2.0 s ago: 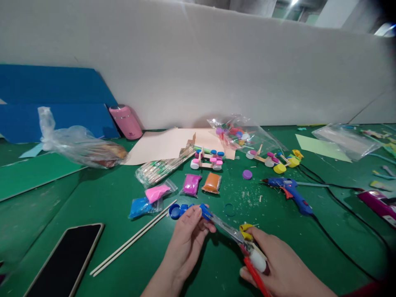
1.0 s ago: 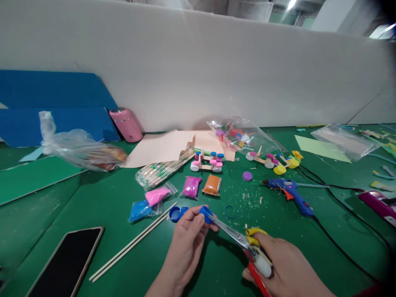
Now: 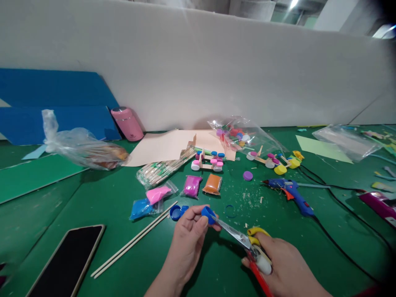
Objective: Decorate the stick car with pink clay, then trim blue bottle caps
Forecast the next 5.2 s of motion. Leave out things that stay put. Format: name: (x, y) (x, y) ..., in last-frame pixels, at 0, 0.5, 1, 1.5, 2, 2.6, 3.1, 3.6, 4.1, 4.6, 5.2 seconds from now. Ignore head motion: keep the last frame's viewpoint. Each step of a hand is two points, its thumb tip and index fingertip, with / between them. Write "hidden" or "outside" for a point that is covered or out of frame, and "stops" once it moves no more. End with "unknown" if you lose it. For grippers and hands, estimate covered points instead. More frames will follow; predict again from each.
left hand: (208, 216)/(209, 209) (211, 220)/(210, 209) (212, 222)/(210, 208) (215, 224)/(211, 210) (218, 227)/(213, 210) (215, 224)/(212, 209) (215, 224)/(211, 207) (215, 225)/(212, 208) stops

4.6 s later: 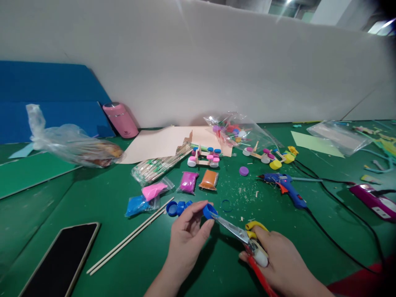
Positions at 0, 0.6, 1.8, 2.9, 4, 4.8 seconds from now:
scissors with red and yellow handles: (248, 242) (249, 244) (253, 240) (255, 235) (252, 238) (252, 240)
right hand: (242, 254)/(254, 250) (242, 254)/(253, 252) (247, 254)/(258, 244) (246, 246)/(257, 241) (249, 256)/(258, 244) (248, 259)/(258, 247)

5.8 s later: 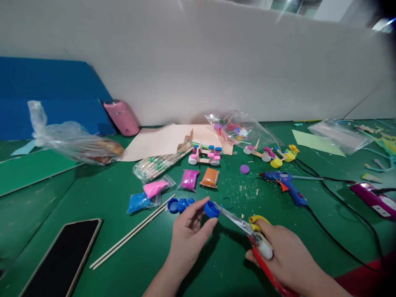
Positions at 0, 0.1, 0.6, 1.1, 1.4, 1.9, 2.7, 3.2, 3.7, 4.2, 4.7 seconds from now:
scissors with red and yellow handles: (254, 235) (256, 235) (254, 238) (254, 238) (253, 239) (254, 240) (252, 239) (251, 217) (246, 203) (228, 197) (255, 197)
blue bottle cap: (212, 210) (212, 209) (213, 210) (213, 210) (213, 209) (212, 209) (211, 210) (215, 214) (218, 215) (206, 206) (217, 216)
left hand: (217, 220)/(211, 201) (215, 218)/(209, 199) (215, 221)/(212, 202) (215, 221)/(211, 200) (215, 220)/(210, 200) (214, 219)/(210, 201) (212, 220)/(208, 203) (218, 220)/(214, 207) (222, 223)/(219, 208) (204, 206)/(208, 196) (220, 223)/(220, 209)
right hand: (248, 253)/(258, 242) (250, 251)/(259, 241) (251, 255)/(259, 243) (249, 257)/(259, 245) (248, 256)/(258, 246) (252, 258)/(259, 247) (248, 257)/(259, 246) (238, 228)/(243, 228) (225, 209)/(230, 206) (228, 202)/(227, 196) (252, 199)/(253, 193)

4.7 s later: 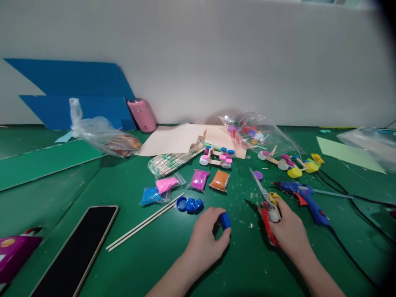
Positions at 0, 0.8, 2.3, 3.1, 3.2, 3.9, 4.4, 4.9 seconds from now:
scissors with red and yellow handles: (267, 206) (263, 208) (263, 208) (254, 210) (251, 209) (247, 214) (256, 228) (259, 228)
blue bottle cap: (225, 220) (214, 201) stops
blue bottle cap: (199, 205) hidden (207, 206) (238, 224) (234, 223) (231, 225) (213, 208) (211, 205)
left hand: (227, 229)/(228, 214) (216, 207)/(217, 198) (207, 210)/(209, 197) (239, 238)/(237, 221) (238, 234)/(234, 216) (237, 229)/(234, 220) (211, 209)/(215, 204) (208, 207)/(212, 202)
right hand: (264, 209)/(265, 202) (261, 214)/(263, 205) (260, 214)/(262, 204) (230, 223)/(240, 218) (230, 223)/(238, 216) (231, 223)/(234, 215) (246, 244)/(250, 232) (250, 240)/(254, 228)

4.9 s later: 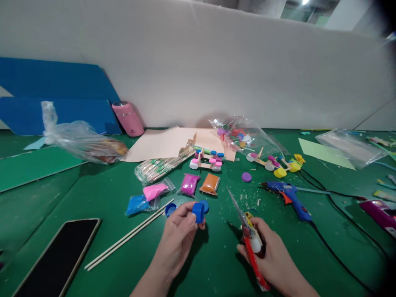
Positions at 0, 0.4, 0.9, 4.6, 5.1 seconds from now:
scissors with red and yellow handles: (248, 230) (253, 253) (249, 258) hidden hidden
blue bottle cap: (199, 212) (197, 212) (198, 215) (199, 236) (198, 226)
left hand: (196, 214)/(201, 208) (196, 213)/(200, 207) (198, 216)/(202, 206) (196, 241)/(204, 232) (195, 231)/(199, 222)
right hand: (240, 243)/(243, 231) (250, 277)/(246, 253) (255, 292)/(249, 275) unknown

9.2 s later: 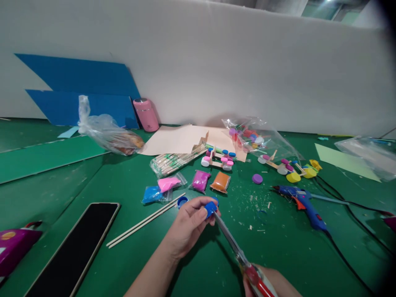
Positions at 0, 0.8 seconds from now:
left hand: (209, 211)/(216, 203) (212, 211)/(212, 195)

